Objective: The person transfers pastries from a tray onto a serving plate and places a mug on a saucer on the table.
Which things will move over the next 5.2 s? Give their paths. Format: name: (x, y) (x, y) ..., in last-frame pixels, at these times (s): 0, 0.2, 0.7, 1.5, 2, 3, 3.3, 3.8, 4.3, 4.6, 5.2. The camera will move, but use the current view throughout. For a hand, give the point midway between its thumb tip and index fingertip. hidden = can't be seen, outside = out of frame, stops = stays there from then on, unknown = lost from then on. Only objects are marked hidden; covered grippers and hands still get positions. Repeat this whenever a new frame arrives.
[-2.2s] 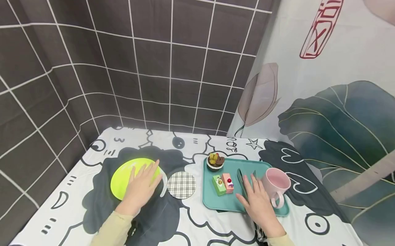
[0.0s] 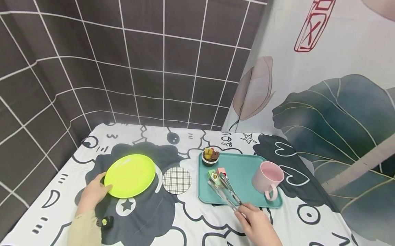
metal tongs: (231, 197) (232, 197) (233, 199) (231, 199) (228, 196) (205, 184) (198, 180) (181, 180) (162, 181) (156, 183) (147, 187)
green cake slice: (214, 178) (214, 178) (214, 178) (214, 179) (212, 174) (188, 163) (180, 161) (161, 162) (143, 166) (138, 170) (128, 177)
right hand: (238, 216) (238, 216) (238, 217) (238, 212) (238, 210) (215, 195) (207, 191) (190, 189) (173, 191) (167, 193) (160, 196)

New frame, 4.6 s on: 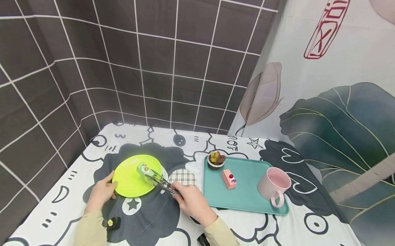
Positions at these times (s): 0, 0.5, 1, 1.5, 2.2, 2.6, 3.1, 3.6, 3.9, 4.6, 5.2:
metal tongs: (163, 183) (154, 187) (156, 187) (160, 188) (182, 184) (193, 182) (211, 182) (223, 181) (229, 182) (242, 191) (239, 195)
green cake slice: (144, 170) (134, 177) (136, 180) stops
right hand: (173, 194) (166, 196) (167, 197) (171, 198) (191, 195) (203, 194) (220, 195) (231, 195) (236, 197) (248, 204) (247, 210)

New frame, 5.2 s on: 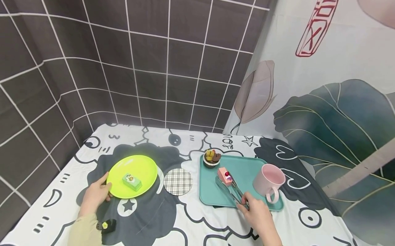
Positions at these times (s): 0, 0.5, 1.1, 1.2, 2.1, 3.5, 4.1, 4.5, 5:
metal tongs: (235, 193) (234, 192) (231, 186) (230, 184) (214, 176) (176, 175) (164, 176) (158, 178) (158, 179)
pink cake slice: (225, 176) (221, 176) (217, 169) (216, 167) (198, 160) (161, 160) (148, 164) (144, 167) (143, 169)
right hand: (243, 207) (245, 204) (244, 200) (242, 199) (223, 185) (186, 184) (173, 184) (166, 185) (165, 187)

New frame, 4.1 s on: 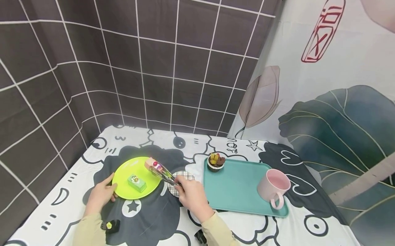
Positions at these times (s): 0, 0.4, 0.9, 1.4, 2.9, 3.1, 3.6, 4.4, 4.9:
metal tongs: (169, 178) (163, 179) (162, 180) (165, 180) (205, 177) (216, 173) (230, 173) (226, 176) (226, 175)
pink cake slice: (153, 165) (148, 168) (147, 170) (144, 174) stops
right hand: (177, 185) (170, 186) (169, 188) (172, 190) (211, 180) (221, 177) (235, 176) (232, 178) (231, 180)

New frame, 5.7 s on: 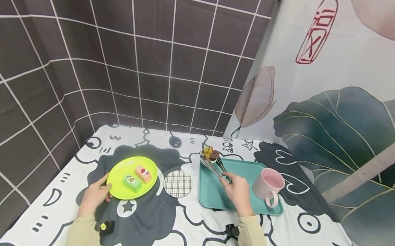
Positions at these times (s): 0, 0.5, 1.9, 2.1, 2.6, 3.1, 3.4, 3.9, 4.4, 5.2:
metal tongs: (220, 171) (203, 170) (163, 174) (161, 175) (162, 174) (160, 175) (160, 176) (163, 178) (179, 179) (211, 173)
round chocolate fruit cake: (210, 154) (192, 155) (152, 162) (150, 163) (150, 163) (148, 164) stops
right hand: (223, 176) (207, 178) (169, 182) (167, 182) (166, 181) (165, 185) (166, 183) (173, 184) (187, 182) (218, 178)

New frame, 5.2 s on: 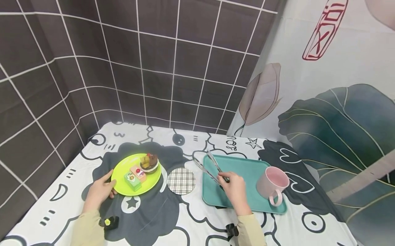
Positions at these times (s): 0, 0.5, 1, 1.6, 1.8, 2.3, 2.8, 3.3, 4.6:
metal tongs: (214, 171) (233, 177) (238, 180) (238, 181) (238, 182) (244, 189) stops
right hand: (221, 176) (239, 180) (245, 183) (248, 187) (249, 185) (270, 175) (290, 187) (278, 193) (284, 189)

